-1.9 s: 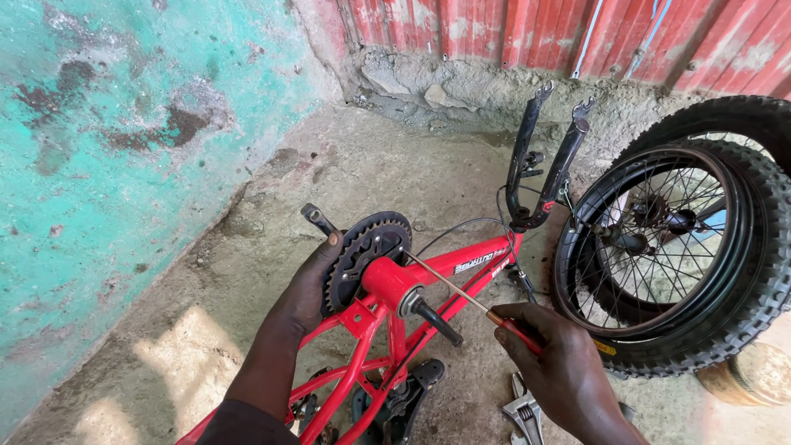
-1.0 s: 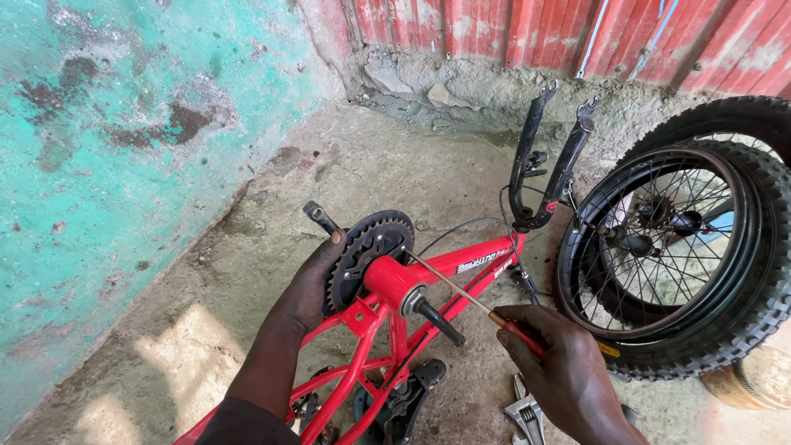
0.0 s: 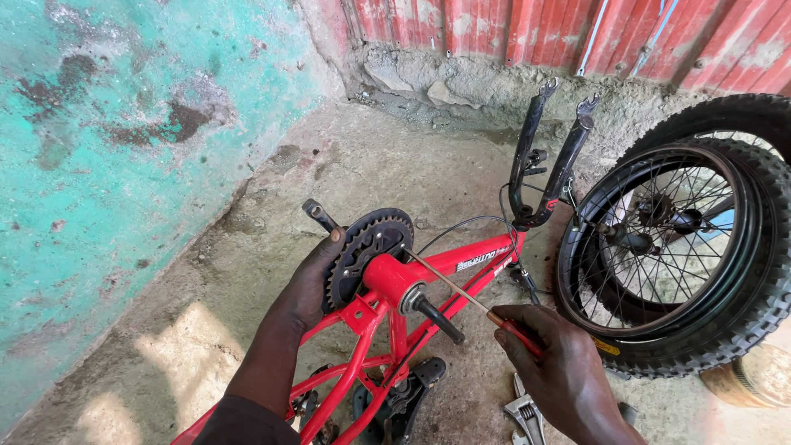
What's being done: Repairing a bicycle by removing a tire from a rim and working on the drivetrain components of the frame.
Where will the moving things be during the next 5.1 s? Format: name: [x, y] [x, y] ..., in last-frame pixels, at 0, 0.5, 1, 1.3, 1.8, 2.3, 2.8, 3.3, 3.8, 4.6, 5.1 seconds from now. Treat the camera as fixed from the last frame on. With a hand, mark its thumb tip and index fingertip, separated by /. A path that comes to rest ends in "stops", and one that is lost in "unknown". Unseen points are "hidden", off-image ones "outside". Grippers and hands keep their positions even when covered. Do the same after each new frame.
red-handled screwdriver: [486, 311] [486, 309] [484, 310] [479, 314] [487, 299] [484, 301] [487, 305] [483, 305] [497, 298] [475, 312] [483, 312]
left hand: [337, 234]/[370, 233] [338, 236]/[372, 233] [343, 243]/[373, 236] [345, 243]/[370, 235] [349, 247]/[374, 236] [348, 252]/[372, 237] [346, 257]/[366, 235] [347, 257]/[367, 238] [327, 231]/[373, 236] [324, 243]/[362, 227] [316, 243]/[353, 244]
right hand: [503, 340]/[497, 319] [501, 330]/[496, 309] [502, 339]/[504, 333] [494, 326]/[483, 337] [504, 322]/[499, 293] [518, 344]/[494, 295] [501, 327]/[495, 307] [496, 317]/[494, 344] [476, 332]/[472, 324] [465, 338]/[461, 323] [519, 355]/[508, 321]

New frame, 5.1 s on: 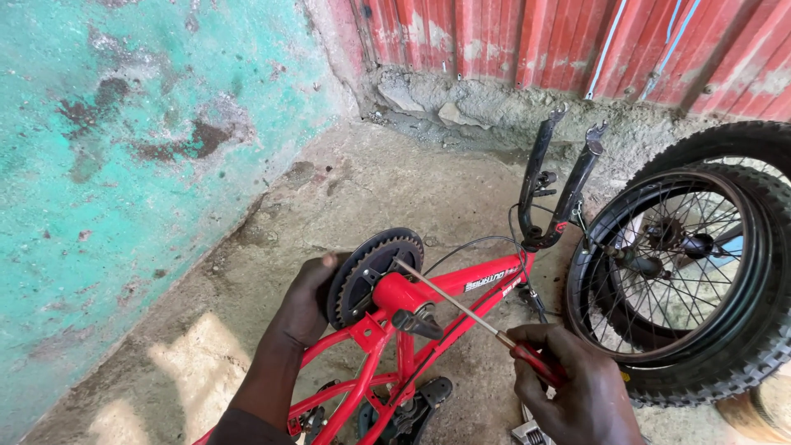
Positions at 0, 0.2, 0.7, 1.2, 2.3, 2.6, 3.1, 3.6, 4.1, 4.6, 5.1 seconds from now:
red-handled screwdriver: [492, 331] [481, 335] [475, 333] [474, 330] [474, 333] [474, 332] [474, 331] [477, 325] [469, 325] [472, 318] [469, 326]
left hand: [330, 259]/[365, 260] [341, 253]/[359, 274] [344, 253]/[364, 261] [341, 252]/[356, 260] [343, 252]/[358, 260] [342, 252]/[358, 259] [342, 251]/[357, 259] [342, 252]/[356, 263] [347, 254]/[369, 264] [345, 252]/[360, 273] [346, 254]/[360, 277]
right hand: [528, 377]/[517, 341] [516, 379]/[494, 345] [507, 377]/[491, 342] [505, 374]/[490, 339] [502, 373]/[487, 343] [501, 372]/[488, 342] [501, 369]/[490, 337] [504, 347]/[487, 338] [511, 377]/[478, 330] [502, 336]/[480, 322] [494, 362]/[480, 321]

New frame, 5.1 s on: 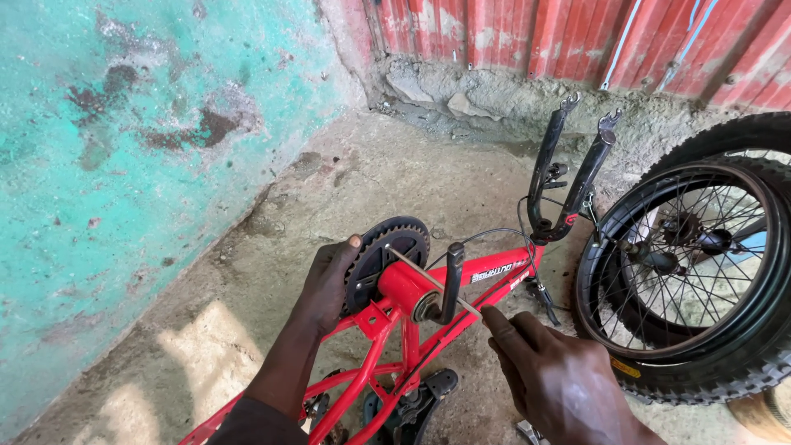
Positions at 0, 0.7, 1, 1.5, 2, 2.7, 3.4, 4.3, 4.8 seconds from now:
red-handled screwdriver: [477, 314] [516, 308] [464, 341] [468, 268] [503, 296] [485, 298] [486, 307] [485, 319] [456, 343]
left hand: [353, 241]/[368, 264] [357, 234]/[370, 251] [364, 227]/[372, 259] [326, 213]/[337, 231] [378, 255]/[373, 268] [378, 255]/[366, 274] [377, 257]/[380, 261] [354, 231]/[374, 248] [362, 229]/[367, 265]
right hand: [501, 350]/[489, 309] [535, 344]/[518, 334] [496, 363]/[502, 360] [487, 299]/[479, 278] [531, 328]/[520, 300] [516, 334]/[502, 306] [510, 341]/[496, 302] [515, 350]/[507, 317] [481, 376]/[467, 348]

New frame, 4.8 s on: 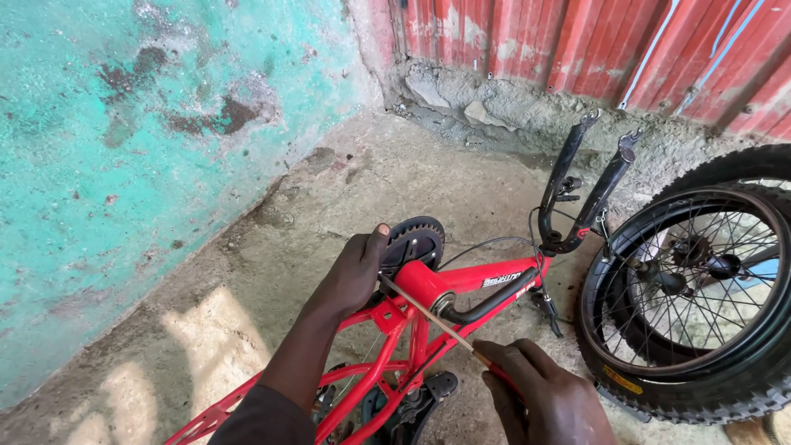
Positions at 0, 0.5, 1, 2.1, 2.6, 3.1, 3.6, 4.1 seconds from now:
red-handled screwdriver: [468, 347] [467, 347] [462, 352] [472, 421] outside stops
red bicycle frame with black fork: [419, 314] [417, 315] [416, 315] [418, 316] [400, 349] [419, 345] [406, 368] [404, 366]
black chainring and crankset: [405, 256] [401, 256] [401, 254] [398, 262] [302, 365] outside stops
left hand: [382, 229]/[383, 265] [382, 229]/[382, 268] [382, 229]/[386, 267] [380, 234]/[374, 270] [364, 265]/[370, 290] [256, 421]/[249, 412] outside outside
right hand: [491, 382]/[479, 354] [494, 384]/[480, 357] [492, 388]/[471, 357] [494, 437]/[493, 440] outside outside outside outside

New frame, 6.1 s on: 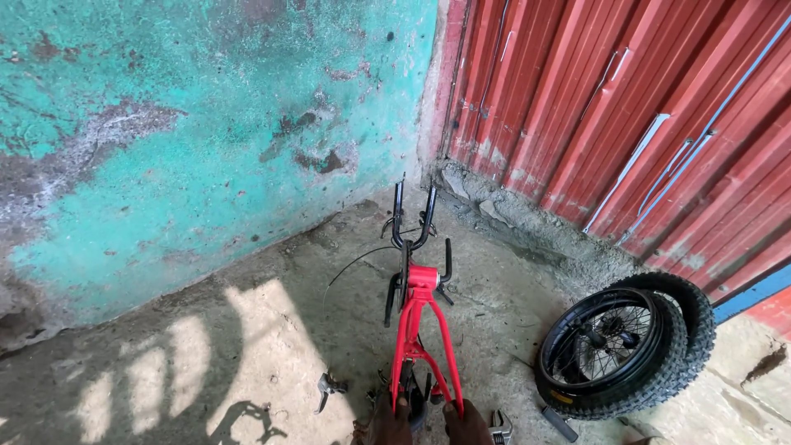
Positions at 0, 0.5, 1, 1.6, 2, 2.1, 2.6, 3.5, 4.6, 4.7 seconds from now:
red bicycle frame with black fork: [418, 303] [414, 291] [432, 308] [423, 307] [426, 305] [426, 305] [435, 308] [422, 305] [428, 306] [429, 303]
right hand: [449, 407]/[448, 410] [461, 392]/[449, 400] [490, 435]/[499, 414] [474, 433]/[478, 418] [472, 392]/[453, 404] [471, 390]/[457, 405] [472, 394]/[455, 419] [447, 397]/[437, 411] [463, 406]/[458, 413] [462, 403]/[458, 410]

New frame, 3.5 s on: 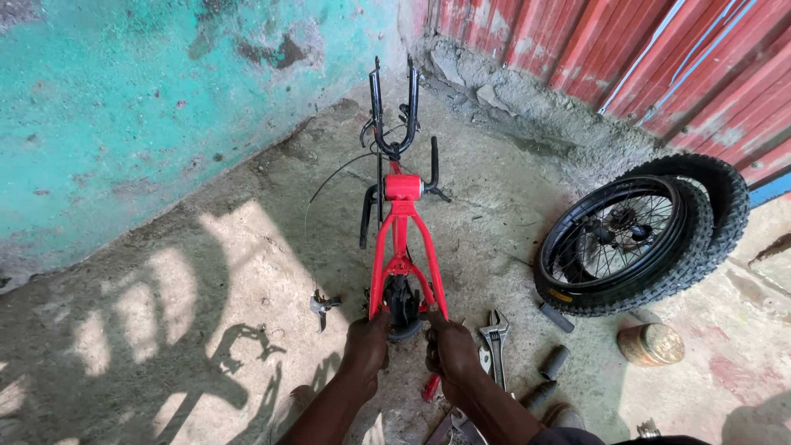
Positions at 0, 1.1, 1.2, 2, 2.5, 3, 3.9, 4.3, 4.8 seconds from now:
red bicycle frame with black fork: [402, 216] [409, 216] [410, 213] [402, 219] [398, 214] [399, 218] [398, 218] [408, 219] [420, 216]
rusty bicycle chain: hidden [370, 319] [370, 318] [370, 414] [387, 398] [386, 398] [379, 388] [387, 383] [395, 380]
left hand: [382, 311]/[388, 330] [372, 335]/[375, 324] [377, 343]/[379, 332] [365, 358]/[381, 382] [370, 327]/[385, 334] [366, 326]/[384, 333] [364, 333]/[383, 347] [373, 329]/[392, 343] [380, 325]/[401, 320]
right hand: [436, 310]/[425, 325] [453, 318]/[448, 324] [452, 315]/[447, 322] [418, 321]/[423, 295] [415, 330]/[425, 318] [412, 333]/[425, 317] [388, 356]/[413, 355] [428, 315]/[472, 257] [420, 327]/[425, 305]

